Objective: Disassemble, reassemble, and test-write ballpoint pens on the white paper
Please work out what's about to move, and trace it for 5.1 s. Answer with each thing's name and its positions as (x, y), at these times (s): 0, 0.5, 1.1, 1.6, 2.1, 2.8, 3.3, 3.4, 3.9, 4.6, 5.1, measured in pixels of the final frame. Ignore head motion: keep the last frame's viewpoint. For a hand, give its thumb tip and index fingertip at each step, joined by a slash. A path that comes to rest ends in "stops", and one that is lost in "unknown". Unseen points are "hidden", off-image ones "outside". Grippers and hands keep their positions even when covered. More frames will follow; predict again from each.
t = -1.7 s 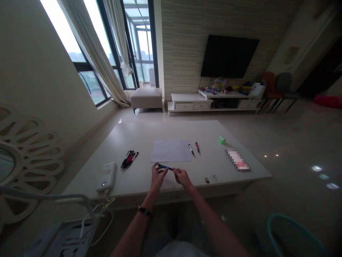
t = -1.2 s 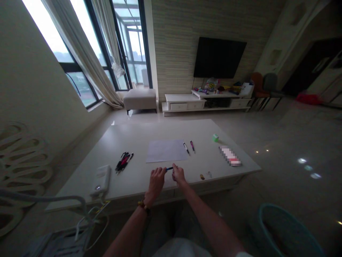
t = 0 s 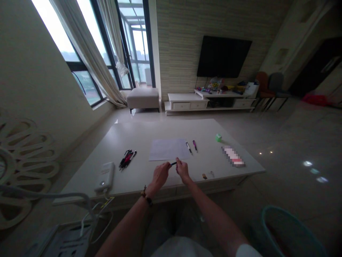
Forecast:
blue ballpoint pen (barrel): (171, 165) (170, 163) (169, 168) (168, 168) (168, 168) (167, 167) (164, 168) (163, 168) (164, 169) (163, 169) (165, 170)
black pen grip and tip section: hidden hidden hidden hidden hidden (169, 161) (167, 158) (171, 156) (167, 158) (169, 160) (174, 146)
thin pen ink refill: hidden hidden hidden hidden hidden hidden hidden (171, 164) (172, 164) (169, 165) (176, 170)
right hand: (177, 158)/(177, 167) (175, 157)/(176, 164) (172, 164)/(174, 168) (172, 163)/(173, 169) (171, 165)/(172, 168) (173, 163)/(174, 165) (175, 159)/(174, 162) (181, 157)/(180, 159) (177, 161)/(176, 159) (180, 167)/(180, 166) (178, 170)/(178, 167)

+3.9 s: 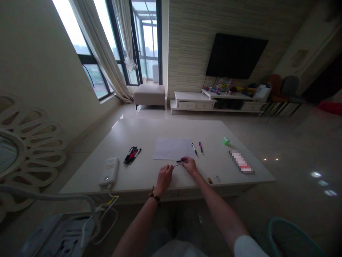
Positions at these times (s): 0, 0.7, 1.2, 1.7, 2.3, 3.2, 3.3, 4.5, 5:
blue ballpoint pen (barrel): (168, 168) (167, 168) (170, 170) (167, 169) (167, 169) (166, 165) (164, 165) (162, 166) (162, 166)
black pen grip and tip section: (180, 161) (181, 164) (185, 150) stops
thin pen ink refill: (177, 165) (174, 166) (181, 171) (181, 166) (178, 162) (177, 161) (177, 162) (174, 167) (177, 165)
left hand: (171, 171)/(173, 171) (170, 171)/(173, 170) (176, 173)/(176, 174) (173, 172)/(174, 170) (147, 169)/(148, 167) (165, 169)/(170, 165) (163, 170)/(169, 165) (168, 168)/(169, 166) (164, 169)/(168, 166)
right hand: (182, 161)/(181, 160) (185, 168)/(185, 167) (184, 172)/(184, 168) (187, 167)/(186, 166) (218, 168)/(217, 167) (181, 163)/(182, 162) (181, 163)/(182, 163) (180, 166)/(179, 167) (181, 165)/(180, 166)

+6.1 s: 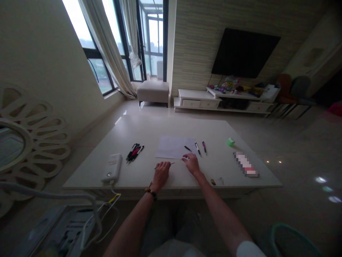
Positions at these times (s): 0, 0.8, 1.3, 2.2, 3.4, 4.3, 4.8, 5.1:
black pen grip and tip section: (188, 148) (188, 148) (188, 148) (188, 148) (187, 148) (178, 163) (174, 164) (174, 166)
right hand: (182, 159)/(182, 157) (180, 163)/(177, 162) (179, 163)/(176, 162) (176, 165)/(173, 164) (189, 149)/(189, 148) (181, 163)/(180, 162) (174, 164)/(175, 166) (174, 165)/(174, 169)

